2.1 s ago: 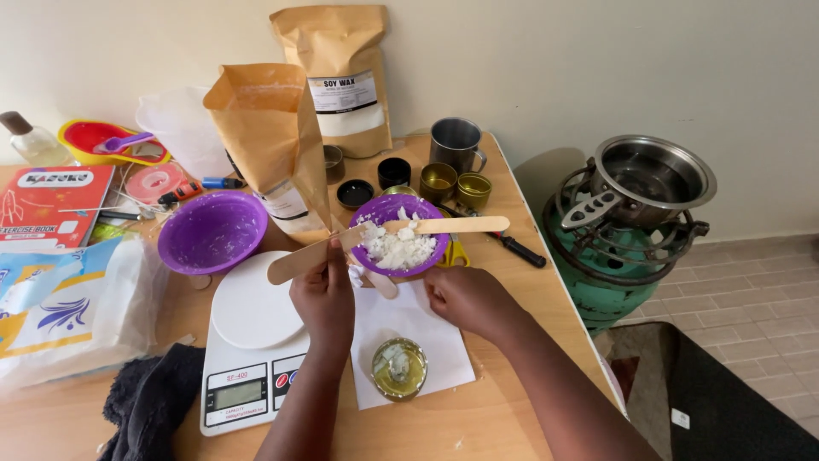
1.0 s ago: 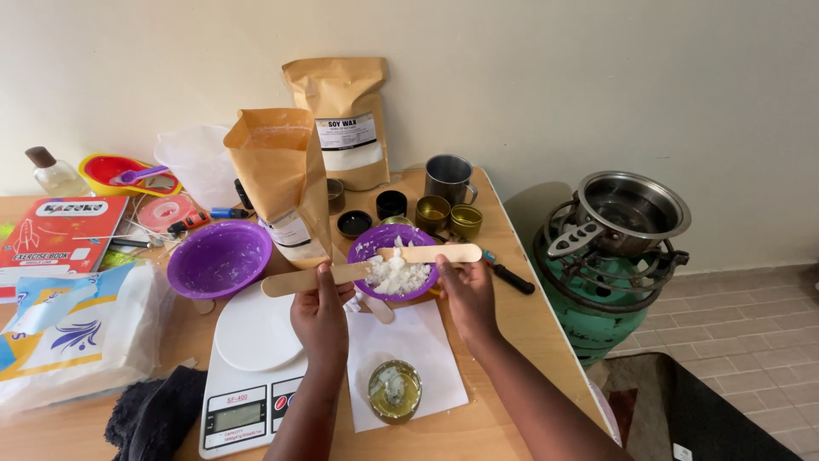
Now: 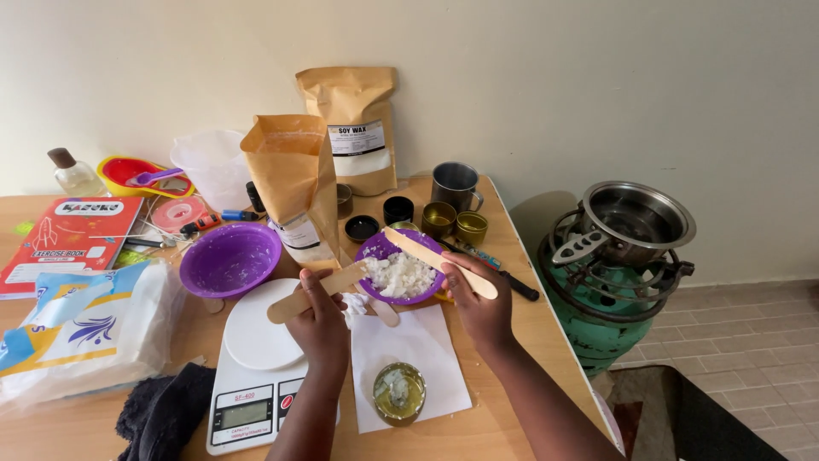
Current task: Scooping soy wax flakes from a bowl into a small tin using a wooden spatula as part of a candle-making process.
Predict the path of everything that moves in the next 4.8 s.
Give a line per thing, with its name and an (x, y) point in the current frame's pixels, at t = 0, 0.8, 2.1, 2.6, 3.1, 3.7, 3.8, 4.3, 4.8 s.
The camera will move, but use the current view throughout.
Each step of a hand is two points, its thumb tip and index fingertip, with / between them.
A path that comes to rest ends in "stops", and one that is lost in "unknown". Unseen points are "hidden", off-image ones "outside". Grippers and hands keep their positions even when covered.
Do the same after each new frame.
wooden spatula: (319, 292) (322, 290) (349, 290) (352, 289) (350, 289) (356, 289) (358, 289) (352, 288) (352, 288)
wooden spatula: (440, 262) (447, 276) (425, 294) (425, 289) (415, 304) (425, 296) (427, 290) (416, 310) (415, 305)
left hand: (303, 273)/(330, 273) (311, 273)/(334, 271) (342, 273)/(361, 270) (343, 272)/(362, 272) (343, 273)/(362, 275) (354, 276)/(365, 272) (354, 275)/(365, 272) (348, 276)/(358, 271) (347, 276)/(362, 273)
right hand: (444, 266)/(442, 253) (451, 267)/(443, 267) (420, 300)/(416, 287) (417, 294)/(415, 281) (408, 312)/(404, 297) (415, 298)/(412, 283) (418, 295)/(415, 280) (409, 318)/(404, 304) (410, 310)/(409, 293)

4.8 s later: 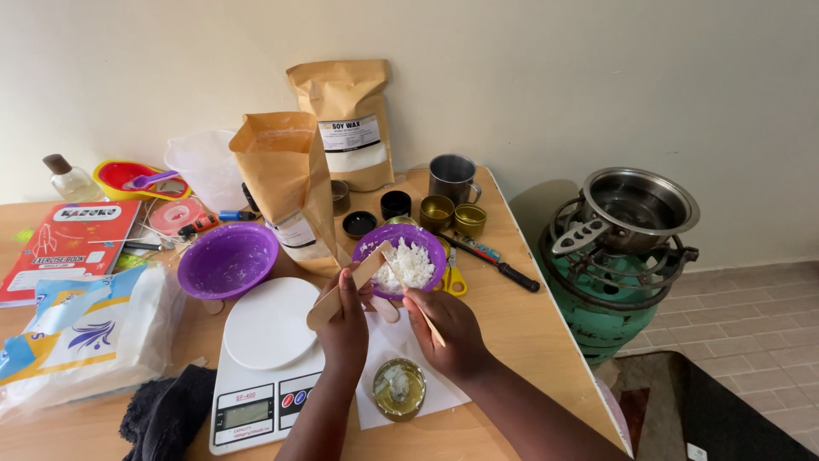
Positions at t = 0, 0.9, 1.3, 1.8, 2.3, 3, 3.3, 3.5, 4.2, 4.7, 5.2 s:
wooden spatula: (413, 301) (411, 306) (432, 286) (424, 301) (431, 284) (425, 284) (424, 286) (423, 287) (410, 280) (409, 275) (413, 282)
right hand: (408, 307)/(406, 290) (403, 315)/(396, 301) (424, 289)/(420, 278) (414, 300)/(410, 287) (420, 288)/(417, 274) (420, 288)/(414, 277) (419, 288)/(413, 277) (418, 288)/(410, 276) (408, 299)/(401, 282) stops

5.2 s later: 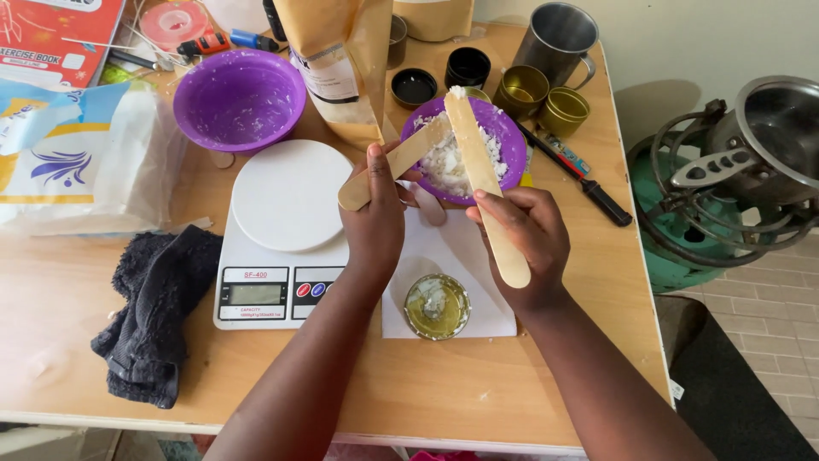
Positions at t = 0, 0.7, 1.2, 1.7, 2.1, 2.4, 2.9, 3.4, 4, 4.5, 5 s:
wooden spatula: (397, 160) (394, 158) (397, 162) (400, 174) (405, 172) (399, 169) (396, 173) (389, 168) (403, 174) (399, 174) (409, 178)
wooden spatula: (488, 188) (471, 209) (465, 227) (501, 207) (512, 195) (486, 216) (486, 211) (476, 236) (489, 222) (495, 228) (509, 217)
left hand: (370, 149)/(397, 146) (346, 153)/(395, 139) (377, 151)/(404, 146) (382, 155)/(414, 155) (385, 157)/(414, 155) (381, 155)/(404, 152) (377, 155)/(409, 158) (369, 153)/(399, 154) (378, 158)/(412, 157) (376, 156)/(408, 158) (398, 161)/(418, 161)
right hand: (473, 209)/(475, 192) (469, 230)/(466, 202) (457, 248)/(448, 212) (492, 211)/(489, 183) (503, 197)/(501, 171) (477, 225)/(470, 197) (479, 219)/(473, 193) (471, 243)/(458, 215) (485, 221)/(477, 204) (496, 232)/(481, 211) (508, 223)/(495, 198)

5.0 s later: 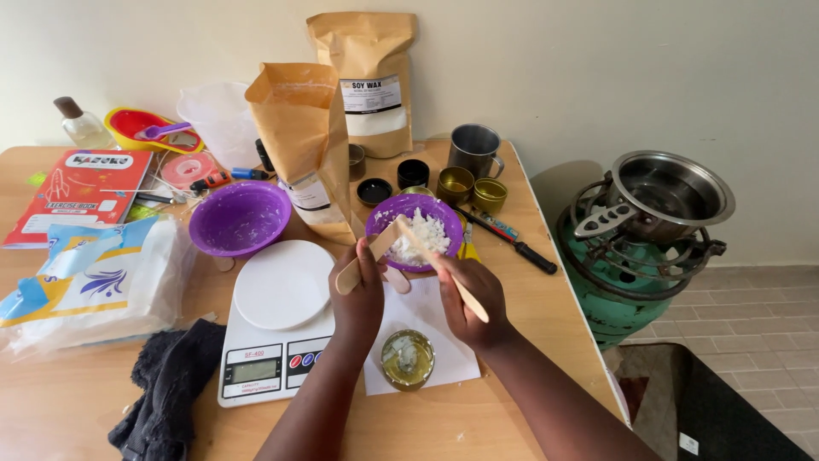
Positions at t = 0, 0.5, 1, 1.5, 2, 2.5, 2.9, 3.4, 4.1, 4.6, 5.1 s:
wooden spatula: (372, 255) (378, 256) (379, 256) (365, 237) (362, 242) (361, 246) (357, 248) (355, 247) (353, 244) (341, 242) (339, 242)
wooden spatula: (443, 270) (446, 261) (451, 253) (438, 258) (424, 270) (445, 249) (422, 272) (436, 259) (437, 266) (435, 255) (435, 248)
left hand: (362, 243)/(378, 242) (368, 245)/(386, 242) (369, 245)/(386, 241) (369, 237)/(367, 230) (356, 254)/(359, 236) (349, 261)/(347, 249) (350, 260)/(344, 251) (348, 260)/(343, 251) (343, 258)/(342, 245) (303, 243)/(336, 246) (300, 244)/(331, 245)
right hand: (443, 274)/(430, 258) (442, 263)/(434, 249) (451, 258)/(442, 242) (438, 267)/(426, 245) (427, 281)/(412, 260) (445, 257)/(436, 237) (425, 287)/(412, 268) (436, 272)/(425, 253) (436, 279)/(427, 259) (439, 269)/(427, 248) (431, 262)/(427, 245)

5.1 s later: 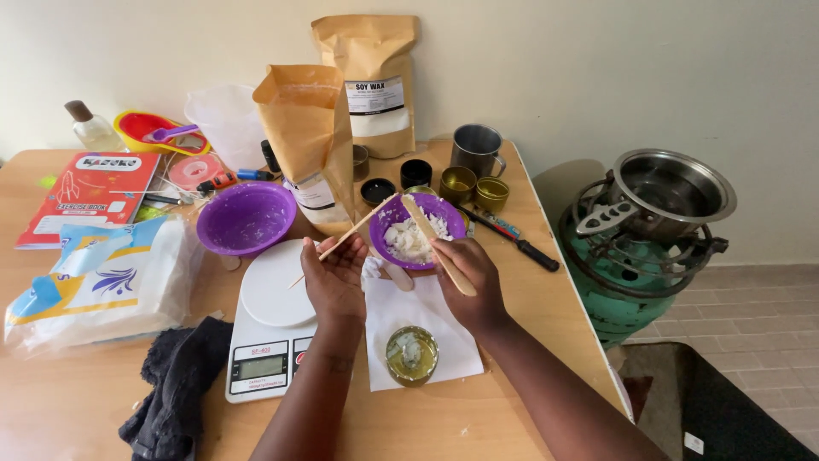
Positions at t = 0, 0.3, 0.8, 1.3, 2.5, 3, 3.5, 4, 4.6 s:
wooden spatula: (343, 239) (347, 242) (347, 243) (395, 271) (501, 229) (502, 239) (475, 273) (471, 282) (465, 274)
wooden spatula: (438, 245) (464, 240) stops
small gold tin with wax: (411, 355) (411, 355) (411, 355) (411, 355) (417, 337) (436, 319) stops
left hand: (305, 242)/(335, 243) (324, 241)/(342, 242) (340, 244)/(343, 241) (411, 275)/(407, 274) (433, 370)/(412, 288) (448, 362)/(443, 271) (447, 353)/(431, 300) (444, 351)/(431, 303) (445, 353)/(436, 297)
right hand: (434, 258)/(430, 242) (478, 236)/(477, 225) (520, 229)/(543, 224) (408, 279)/(412, 254) (499, 224)/(508, 216) (512, 218)/(500, 217) (491, 248)/(477, 265) (487, 252)/(476, 284) (491, 230)/(480, 268)

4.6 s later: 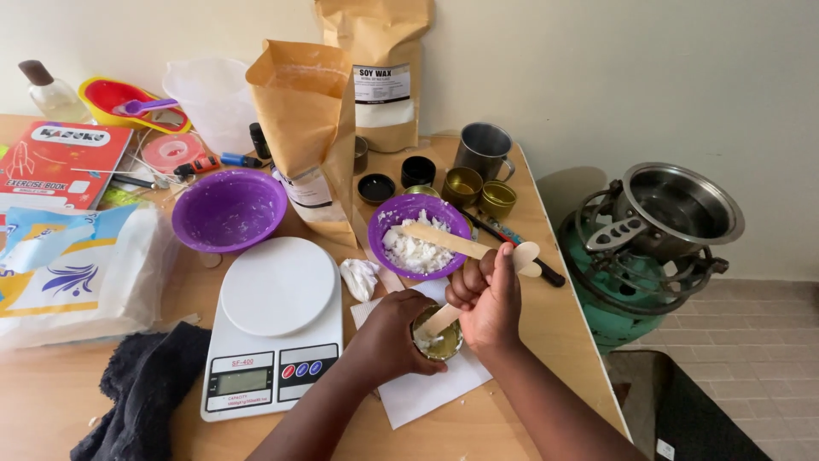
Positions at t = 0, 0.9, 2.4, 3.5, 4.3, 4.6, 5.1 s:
wooden spatula: (476, 292) (456, 309) (490, 270) (431, 318) (440, 307) stops
small gold tin with wax: (436, 333) (413, 240) (409, 241) (411, 240) (391, 232) (406, 242) (398, 238)
left hand: (446, 373)/(438, 309) (414, 269)/(397, 210) (407, 249)/(398, 212) (403, 247)/(401, 214) (378, 250)/(379, 203) (391, 265)/(402, 219) (384, 256)/(387, 215)
right hand: (509, 245)/(493, 285) (431, 303)/(422, 285) (477, 256)/(467, 246) (419, 298)/(412, 289) (425, 301)/(426, 291) (421, 295)/(418, 290) (430, 293)/(426, 291)

